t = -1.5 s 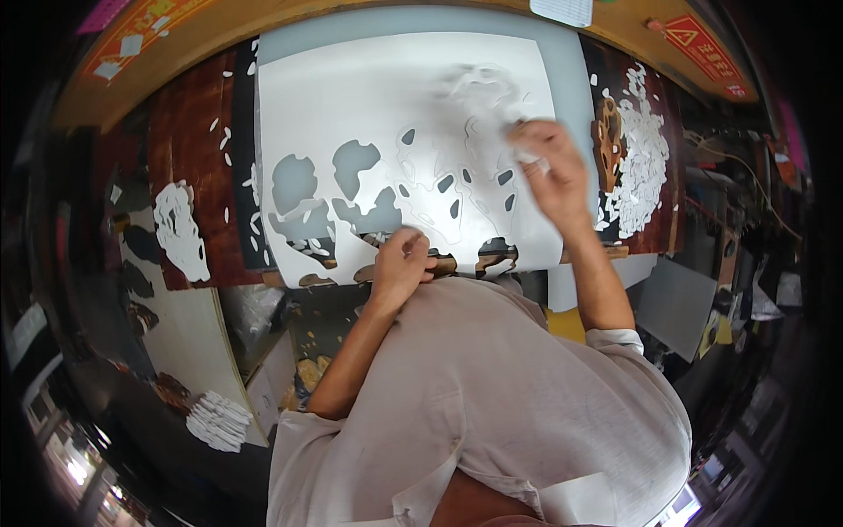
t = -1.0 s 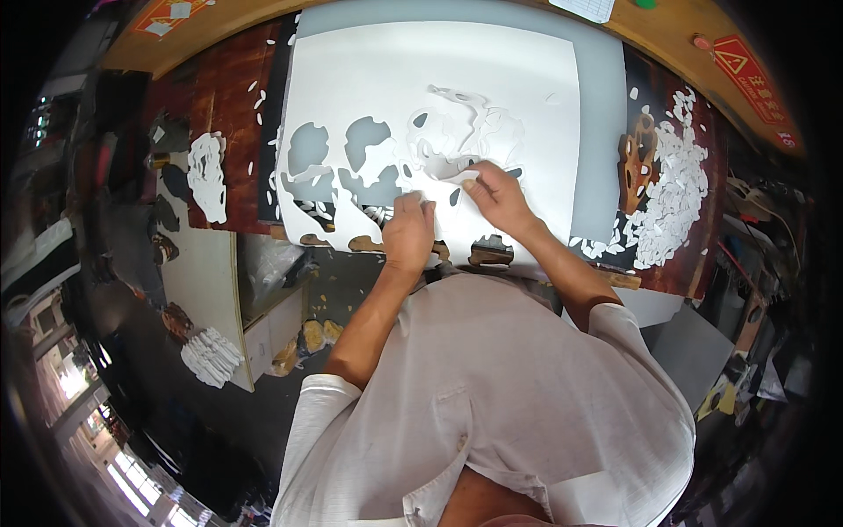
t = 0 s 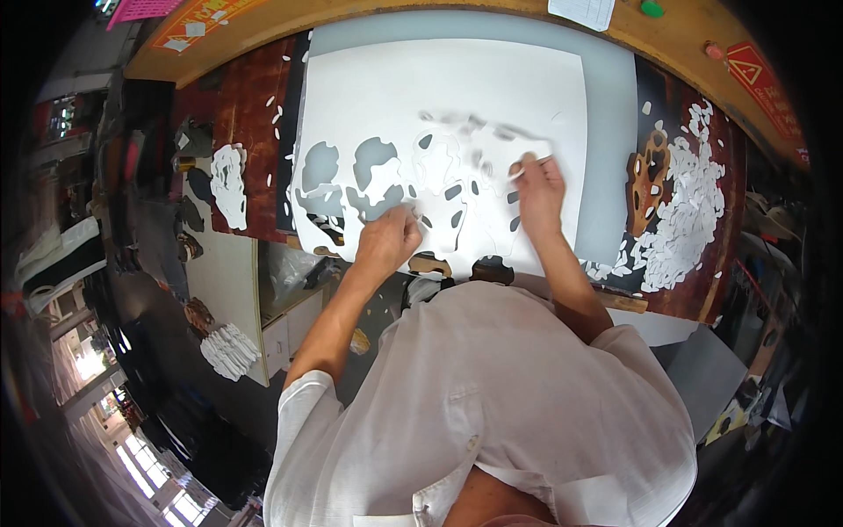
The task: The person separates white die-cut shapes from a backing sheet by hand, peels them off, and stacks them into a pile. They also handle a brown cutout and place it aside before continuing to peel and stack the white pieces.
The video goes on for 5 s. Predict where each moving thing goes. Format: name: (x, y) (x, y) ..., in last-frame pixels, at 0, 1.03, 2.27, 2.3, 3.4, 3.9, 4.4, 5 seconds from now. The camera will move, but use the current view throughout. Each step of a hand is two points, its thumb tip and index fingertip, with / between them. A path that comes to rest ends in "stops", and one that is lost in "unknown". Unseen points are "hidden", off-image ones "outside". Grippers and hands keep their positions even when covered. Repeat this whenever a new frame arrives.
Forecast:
white perforated die-cut piece: (481, 148) (444, 166) (439, 171) (441, 172) (449, 168) (451, 171) (476, 136) (465, 118)
left hand: (410, 223)/(404, 220) (401, 187)/(394, 183) (396, 215)/(402, 203) (395, 216)/(400, 203) (421, 182)/(420, 160) (423, 228)/(426, 220) (451, 208)/(445, 213) (436, 174)/(432, 181)
right hand: (518, 158)/(515, 157) (452, 225)/(439, 218) (424, 218)/(430, 216) (424, 218)/(431, 216) (454, 226)/(455, 213) (453, 229)/(453, 219) (527, 105)/(510, 109) (487, 103)/(484, 109)

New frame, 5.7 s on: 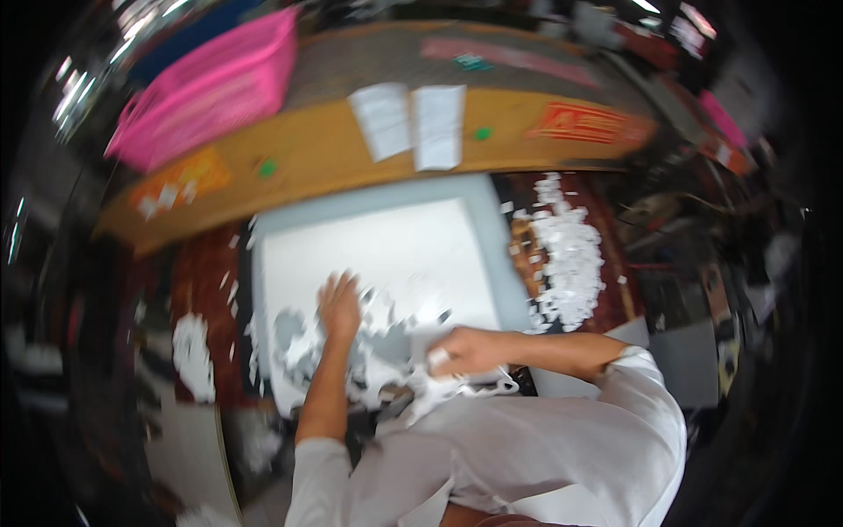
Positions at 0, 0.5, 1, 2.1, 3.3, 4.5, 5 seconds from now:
white perforated die-cut piece: (441, 379) (468, 283) (405, 305) (390, 303) (386, 299) (147, 321) (192, 351)
left hand: (355, 294)/(355, 279) (372, 305)/(364, 287) (376, 316)/(374, 311) (315, 374)/(314, 371) (185, 311)/(182, 294) (248, 396)/(260, 392) (216, 396)/(227, 389)
right hand: (434, 366)/(434, 364) (472, 243)/(460, 256) (405, 273)/(416, 278) (376, 274)/(390, 268) (376, 263)/(392, 269) (158, 308)/(160, 300) (225, 393)/(212, 385)

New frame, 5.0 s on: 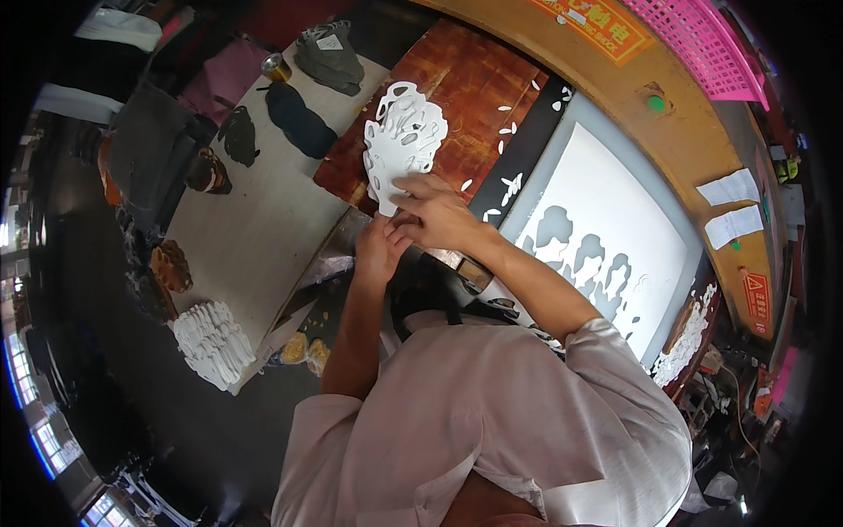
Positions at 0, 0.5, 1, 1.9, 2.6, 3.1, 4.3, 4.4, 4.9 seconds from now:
white perforated die-cut piece: (622, 317) (622, 317) (622, 317) (622, 317) (622, 317) (624, 315) (670, 260) (672, 254) (669, 276)
left hand: (381, 211)/(397, 209) (412, 193)/(386, 171) (404, 197)/(391, 176) (426, 154)/(402, 120) (602, 316)/(591, 312) (604, 331)/(593, 334) (610, 325)/(604, 333) (613, 326)/(605, 334) (637, 291)/(636, 276)
right hand: (412, 222)/(400, 200) (422, 104)/(428, 94) (439, 88)/(436, 83) (559, 258)/(555, 248) (610, 353)/(622, 334) (605, 358)/(618, 334) (685, 264)/(681, 264) (700, 251)/(695, 254) (693, 280)/(687, 278)

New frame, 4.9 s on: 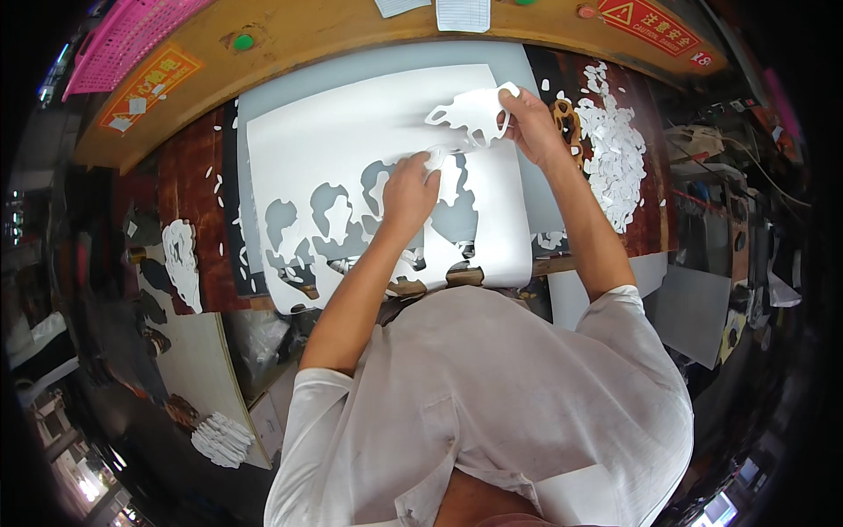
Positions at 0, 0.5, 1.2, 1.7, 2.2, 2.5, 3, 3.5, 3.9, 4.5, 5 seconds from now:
white perforated die-cut piece: (470, 119) (458, 145) (438, 159) (453, 175) (442, 166) (473, 134) (484, 144) (478, 169) (479, 172) (475, 168) (457, 206)
left hand: (438, 174)/(427, 160) (438, 172)/(433, 168) (414, 195)/(407, 190) (446, 170)/(442, 187) (421, 222)/(420, 230) (413, 240)/(401, 246) (430, 175)/(422, 183) (425, 173)/(418, 185) (422, 171)/(418, 183) (448, 162)/(434, 165) (434, 166)/(434, 169)
right hand: (499, 92)/(495, 97) (486, 120)/(479, 125) (458, 125)/(453, 129) (458, 154)/(451, 158) (478, 123)/(473, 128) (510, 106)/(504, 107) (526, 133)/(542, 116) (436, 202)/(433, 195) (439, 225)/(442, 223) (489, 164)/(494, 144) (470, 191)/(474, 196)

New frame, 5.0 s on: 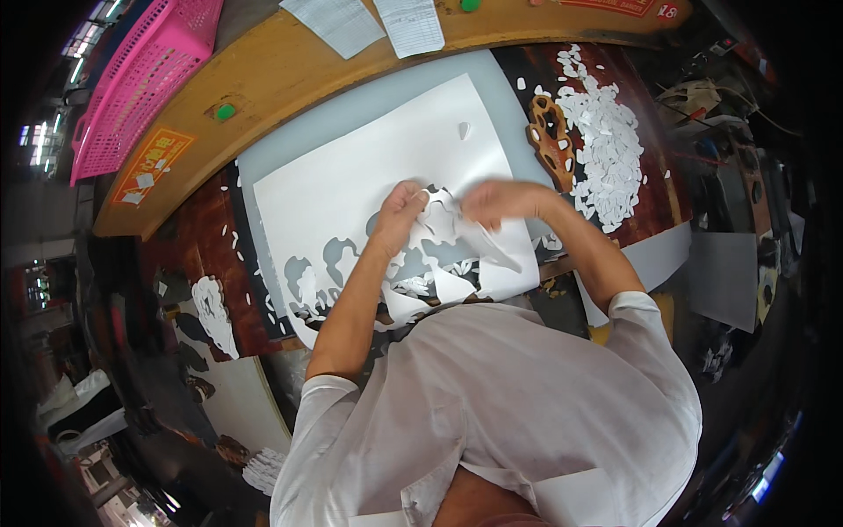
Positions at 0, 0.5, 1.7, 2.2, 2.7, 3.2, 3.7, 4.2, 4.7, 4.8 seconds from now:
large white backing sheet: (389, 198) (389, 198) (384, 218) stops
white perforated die-cut piece: (454, 227) (442, 234) (483, 303) (315, 282) (215, 308) (219, 307) (225, 304) (221, 308) (214, 317) (214, 317)
left hand: (426, 193)/(427, 195) (423, 205)/(426, 201) (471, 296)/(478, 290) (253, 230)/(275, 208) (228, 325)/(230, 317) (247, 328)/(216, 325) (223, 289)/(202, 289) (221, 295)/(195, 293) (226, 295)/(193, 288) (244, 295)/(230, 288)
right hand: (461, 211)/(468, 215) (446, 170)/(456, 172) (437, 205)/(436, 181) (322, 253)/(309, 245) (209, 290)/(214, 285) (224, 280)/(233, 271) (228, 279)/(231, 264) (221, 277)/(221, 270) (291, 312)/(289, 304) (351, 285)/(348, 277)

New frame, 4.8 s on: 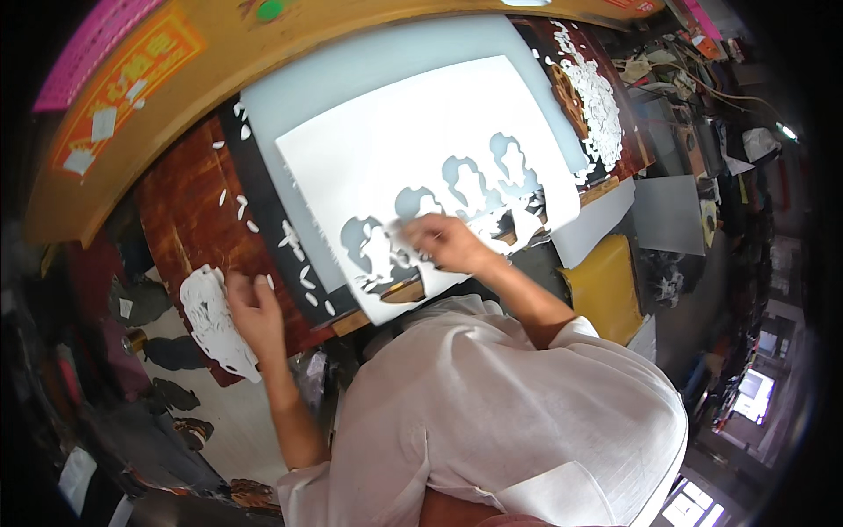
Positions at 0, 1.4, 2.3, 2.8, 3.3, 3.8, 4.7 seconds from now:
brown cutting die: (568, 101) (582, 101) (572, 104) (596, 96) (583, 117) stops
left hand: (264, 278)/(238, 274) (346, 223)/(315, 223) (342, 238)/(324, 225) (336, 245)/(322, 231) (325, 242)/(312, 231) stops
right hand: (420, 234)/(411, 227) (576, 96)/(569, 92) (566, 85)/(563, 88) (609, 99)/(591, 85) (598, 116)/(576, 108) (594, 107)/(574, 105) (586, 106)/(568, 105)

